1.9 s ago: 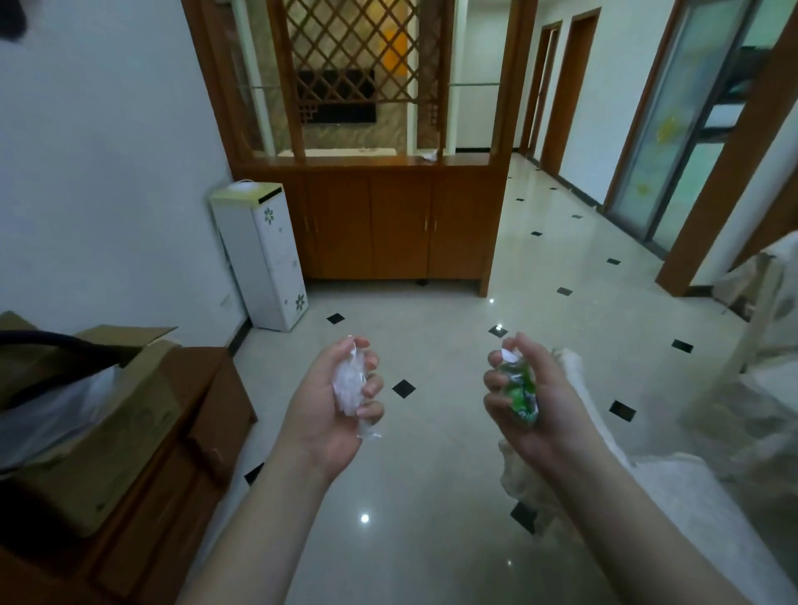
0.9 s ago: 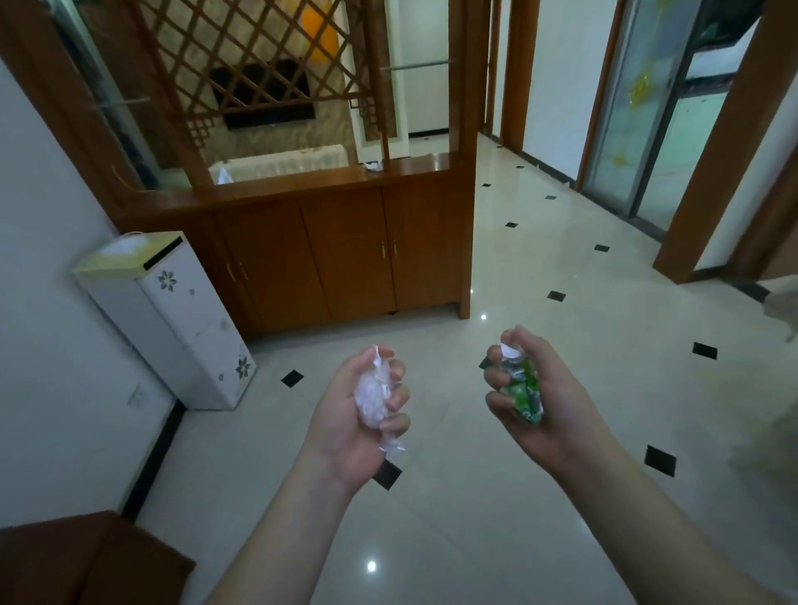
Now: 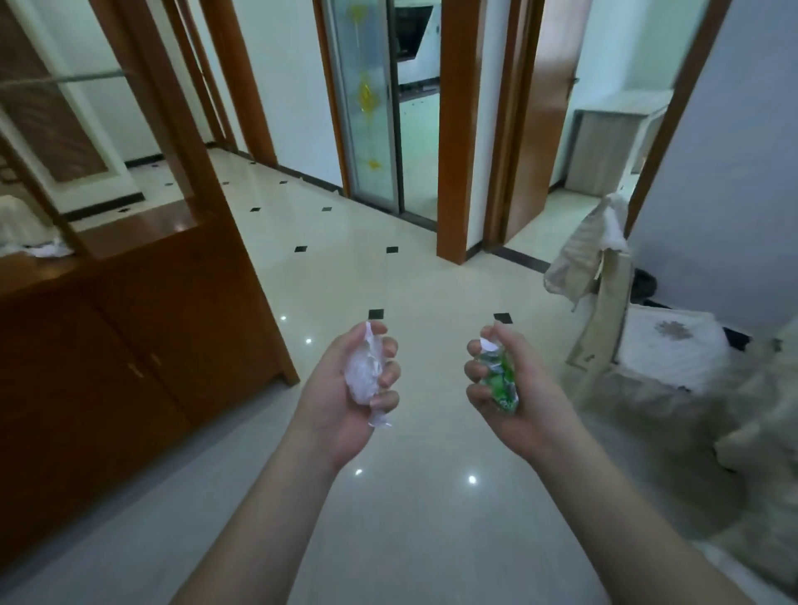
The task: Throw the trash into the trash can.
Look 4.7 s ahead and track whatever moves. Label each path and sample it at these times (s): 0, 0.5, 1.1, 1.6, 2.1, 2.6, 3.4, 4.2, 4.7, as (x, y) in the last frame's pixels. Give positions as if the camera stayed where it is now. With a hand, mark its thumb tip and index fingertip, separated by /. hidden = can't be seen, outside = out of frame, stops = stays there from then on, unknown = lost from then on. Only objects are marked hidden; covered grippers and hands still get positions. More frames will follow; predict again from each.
crumpled clear plastic wrapper: (364, 369) (434, 255) (438, 180) (475, 163) (492, 145) (511, 135) (601, 126) (653, 144) (649, 208)
green snack wrapper: (499, 377) (535, 250) (496, 181) (522, 161) (534, 138) (540, 120) (622, 117) (668, 136) (671, 199)
left hand: (374, 330)/(385, 335) (446, 216)/(457, 217) (446, 148)/(453, 152) (482, 134)/(489, 141) (503, 113)/(504, 124) (518, 110)/(520, 114) (612, 101)/(613, 106) (667, 119)/(668, 125) (667, 190)/(667, 192)
right hand: (480, 328)/(480, 339) (528, 219)/(527, 225) (493, 162)/(492, 166) (522, 145)/(520, 149) (536, 124)/(533, 128) (543, 110)/(541, 111) (631, 109)/(627, 109) (680, 133)/(677, 131) (681, 200)/(678, 196)

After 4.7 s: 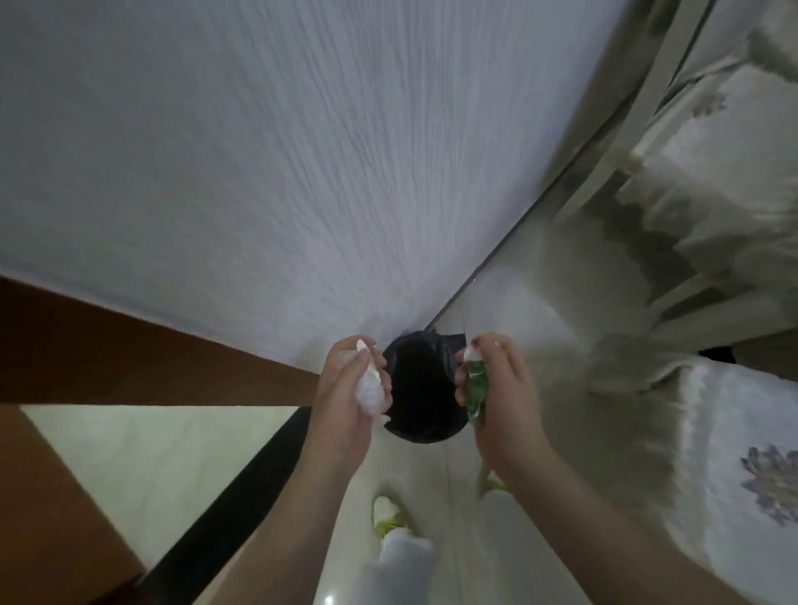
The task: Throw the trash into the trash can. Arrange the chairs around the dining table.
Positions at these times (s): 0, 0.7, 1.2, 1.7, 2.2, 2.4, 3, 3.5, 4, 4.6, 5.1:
crumpled clear plastic wrapper: (369, 387) (410, 395) (416, 394) (416, 394) (416, 394) hidden hidden hidden hidden hidden hidden
green snack wrapper: (475, 383) (436, 385) hidden hidden hidden hidden hidden hidden hidden hidden hidden
dining chair with white quilted cover: (742, 474) (742, 474) (742, 474) (742, 474) (742, 474) (742, 474) (742, 474) (742, 474) outside (776, 565) (764, 555)
left hand: (375, 352)/(379, 348) (411, 410)/(408, 377) (403, 425)/(399, 387) (391, 495)/(391, 439) (388, 602)/(403, 514) outside/(482, 537) unknown
right hand: (476, 342)/(468, 354) (431, 391)/(435, 368) (444, 413)/(443, 377) (455, 482)/(455, 423) outside outside unknown

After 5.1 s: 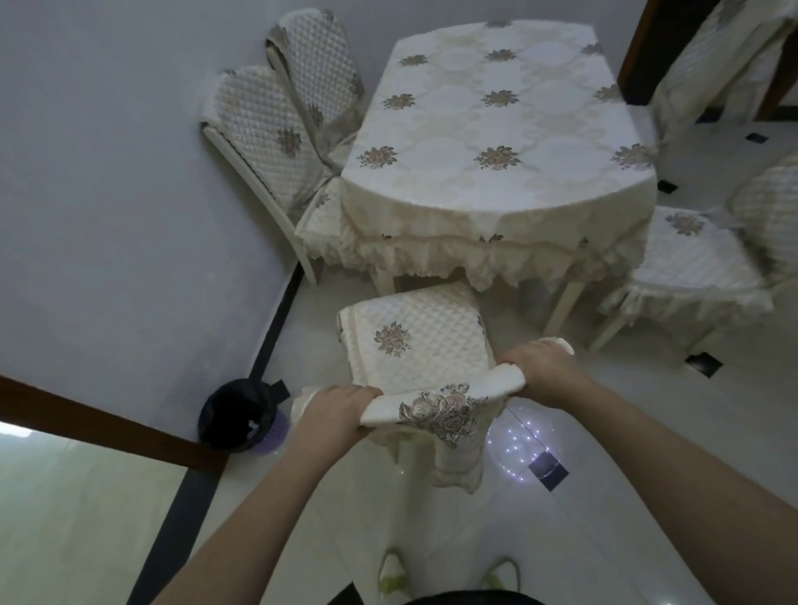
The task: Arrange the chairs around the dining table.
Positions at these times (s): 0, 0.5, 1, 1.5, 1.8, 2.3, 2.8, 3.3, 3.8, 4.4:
dining chair with white quilted cover: (430, 380) (430, 380) (447, 343) (456, 306) (466, 279) (477, 264) (490, 274) (475, 273) (471, 262) (472, 262)
left hand: (373, 435)/(375, 407) (376, 425)/(385, 403) (390, 378)/(399, 353) (401, 332)/(411, 311) (407, 300)/(412, 285) (415, 279)/(424, 262) (434, 292)/(440, 277) (421, 282)/(425, 270) (418, 268)/(424, 257) (416, 268)/(423, 254)
right hand: (504, 394)/(503, 374) (523, 412)/(519, 392) (534, 386)/(532, 367) (541, 334)/(534, 317) (531, 305)/(526, 290) (535, 281)/(530, 263) (554, 291)/(550, 280) (532, 292)/(528, 276) (528, 276)/(524, 258) (526, 272)/(524, 256)

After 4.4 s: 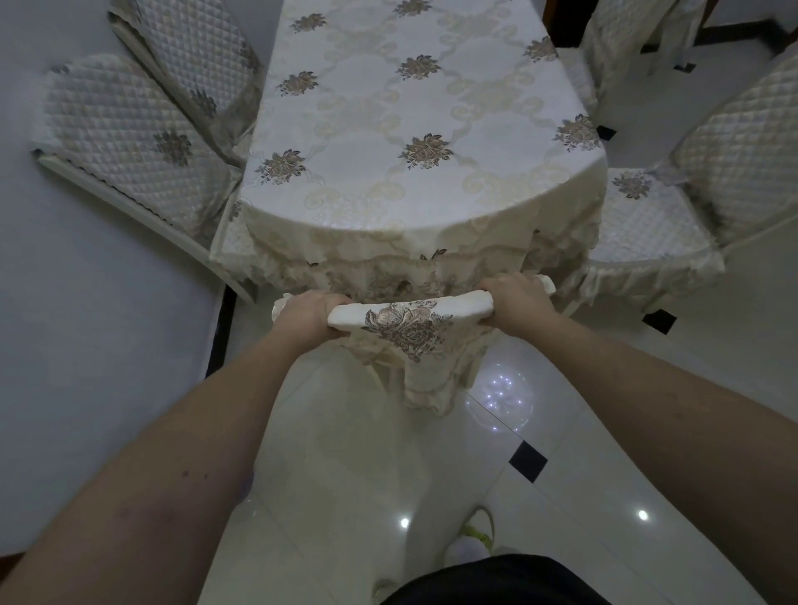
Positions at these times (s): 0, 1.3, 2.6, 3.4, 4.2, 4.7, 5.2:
dining chair with white quilted cover: (411, 328) (423, 332) (423, 326) (389, 342) stops
left hand: (346, 333)/(352, 311) (339, 338)/(348, 320) (364, 358)/(356, 309) outside/(788, 368) outside outside outside
right hand: (479, 319)/(474, 296) (471, 333)/(471, 305) (484, 355)/(516, 316) outside outside outside outside

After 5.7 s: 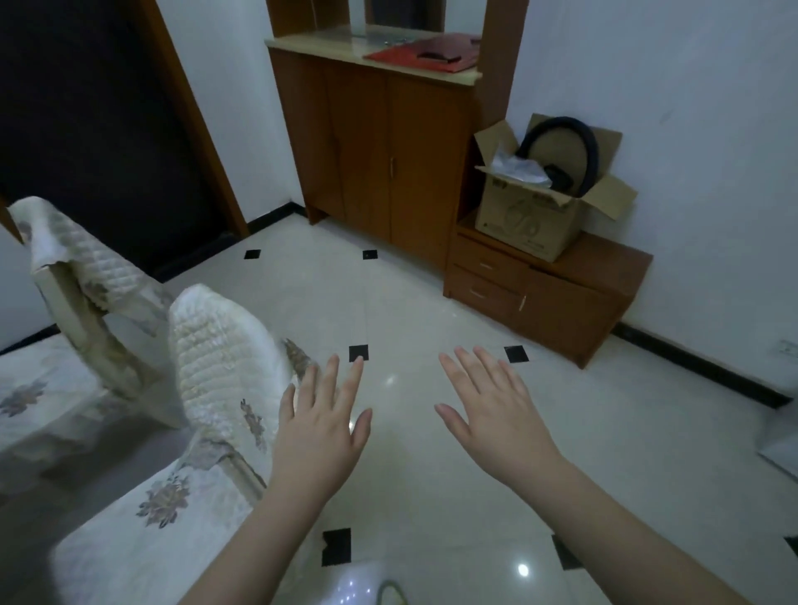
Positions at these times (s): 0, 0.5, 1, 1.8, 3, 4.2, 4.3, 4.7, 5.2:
dining chair with white quilted cover: (212, 443) (212, 443) (212, 443) (212, 443) (233, 468) (183, 436) (176, 440) (151, 460) (113, 500)
left hand: (366, 411)/(353, 366) (355, 299)/(345, 275) (321, 276)/(299, 262) (240, 335)/(210, 351) (293, 379)/(261, 396) (221, 363)/(203, 367) (207, 366)/(192, 371) (157, 382)/(140, 395) (90, 440)/(77, 457)
right hand: (440, 402)/(447, 361) (410, 295)/(412, 275) (364, 237)/(356, 228) (223, 298)/(189, 296) (235, 324)/(220, 333) (163, 293)/(160, 295) (151, 298)/(144, 304) (116, 315)/(106, 324) (53, 358)/(44, 369)

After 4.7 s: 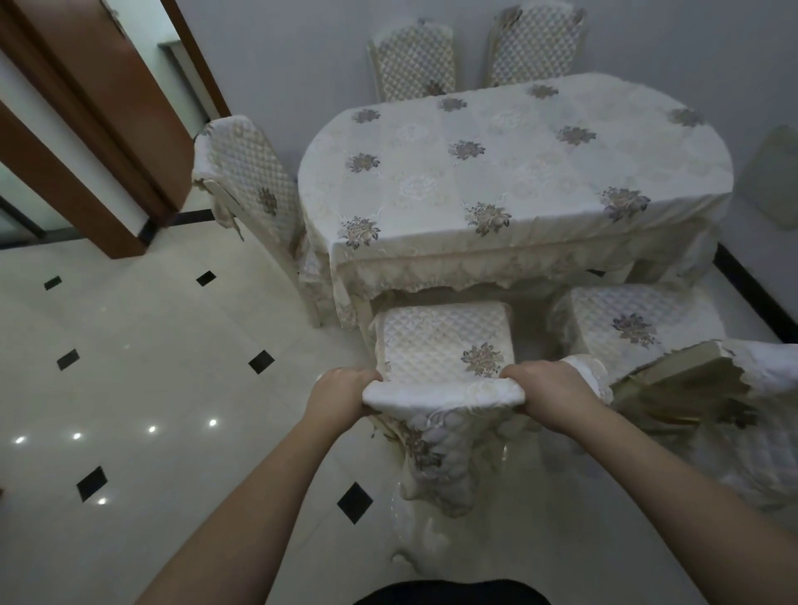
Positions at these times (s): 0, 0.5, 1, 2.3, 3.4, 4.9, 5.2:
dining chair with white quilted cover: (443, 393) (432, 352) (429, 339) (438, 334) (446, 333) (429, 342) (429, 342)
left hand: (382, 403)/(379, 386) (379, 345)/(374, 335) (370, 334)/(369, 325) (400, 317)/(406, 312) (416, 329)/(405, 304) outside outside
right hand: (510, 398)/(504, 385) (487, 335)/(482, 327) (477, 317)/(468, 303) (485, 310)/(473, 300) (503, 323)/(499, 293) outside outside

